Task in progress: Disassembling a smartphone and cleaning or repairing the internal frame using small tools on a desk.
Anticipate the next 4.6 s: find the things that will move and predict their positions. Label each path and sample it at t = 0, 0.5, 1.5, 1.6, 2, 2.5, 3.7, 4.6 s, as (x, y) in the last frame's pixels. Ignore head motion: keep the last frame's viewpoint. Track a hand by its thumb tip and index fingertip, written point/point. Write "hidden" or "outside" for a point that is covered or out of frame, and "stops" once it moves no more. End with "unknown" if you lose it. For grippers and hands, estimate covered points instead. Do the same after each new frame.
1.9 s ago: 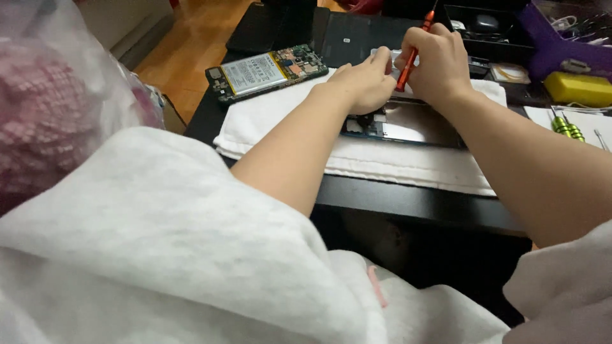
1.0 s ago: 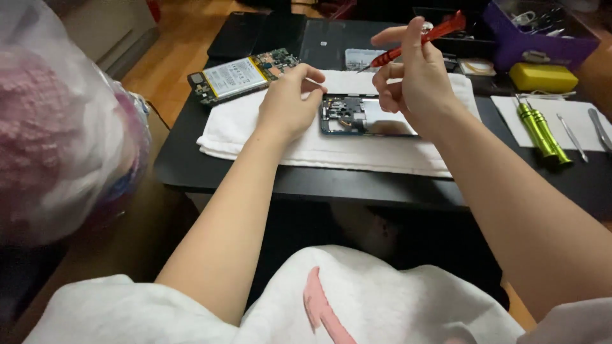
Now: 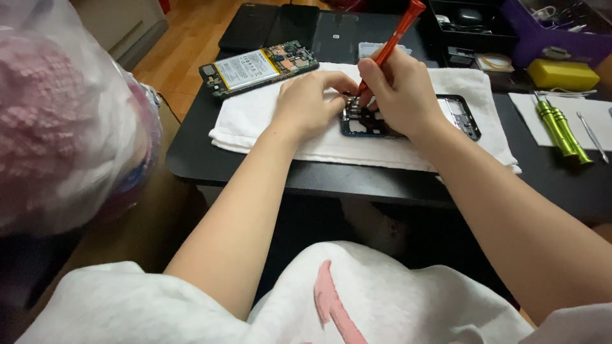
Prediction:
red precision screwdriver: (386, 52) (376, 47) (351, 48) (349, 48) (352, 47) (360, 46) stops
left hand: (338, 99)/(358, 94) (340, 97)/(357, 94) (344, 96)/(350, 95) (344, 96)/(349, 94) (338, 98)/(354, 95) (340, 100)/(349, 85) (340, 99)/(352, 94) (340, 100)/(348, 94)
right hand: (363, 62)/(366, 74) (347, 62)/(369, 79) (338, 67)/outside (337, 66)/outside (344, 69)/outside (340, 77)/outside (359, 71)/outside (337, 75)/outside

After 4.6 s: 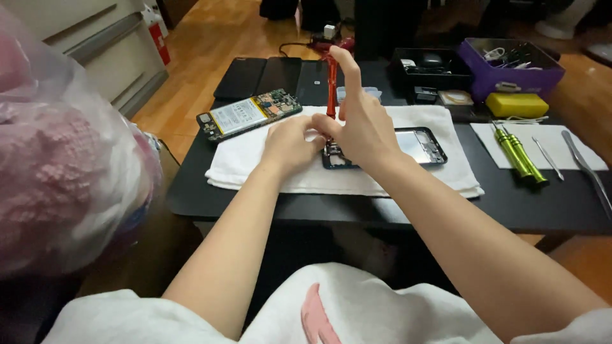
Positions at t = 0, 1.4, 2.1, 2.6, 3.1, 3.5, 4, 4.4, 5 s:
red precision screwdriver: (332, 97) (332, 97) (333, 97) (340, 94) (341, 94) (343, 92) (349, 94) (357, 96) (393, 99)
right hand: (316, 119)/(335, 51) (319, 121)/(335, 53) (315, 125)/(339, 50) (332, 124)/(349, 47) (327, 120)/(352, 49) (338, 118)/(352, 46) (336, 118)/(363, 49) (343, 118)/(377, 54) (374, 112)/(419, 68)

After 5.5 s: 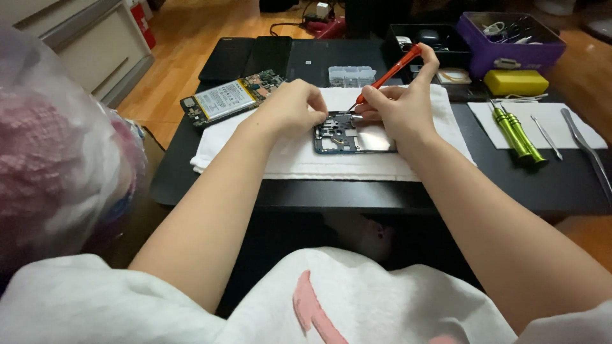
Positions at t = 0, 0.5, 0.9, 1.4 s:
left hand: (323, 116)/(326, 119) (312, 119)/(323, 127) (319, 122)/(321, 129) (311, 124)/(319, 117)

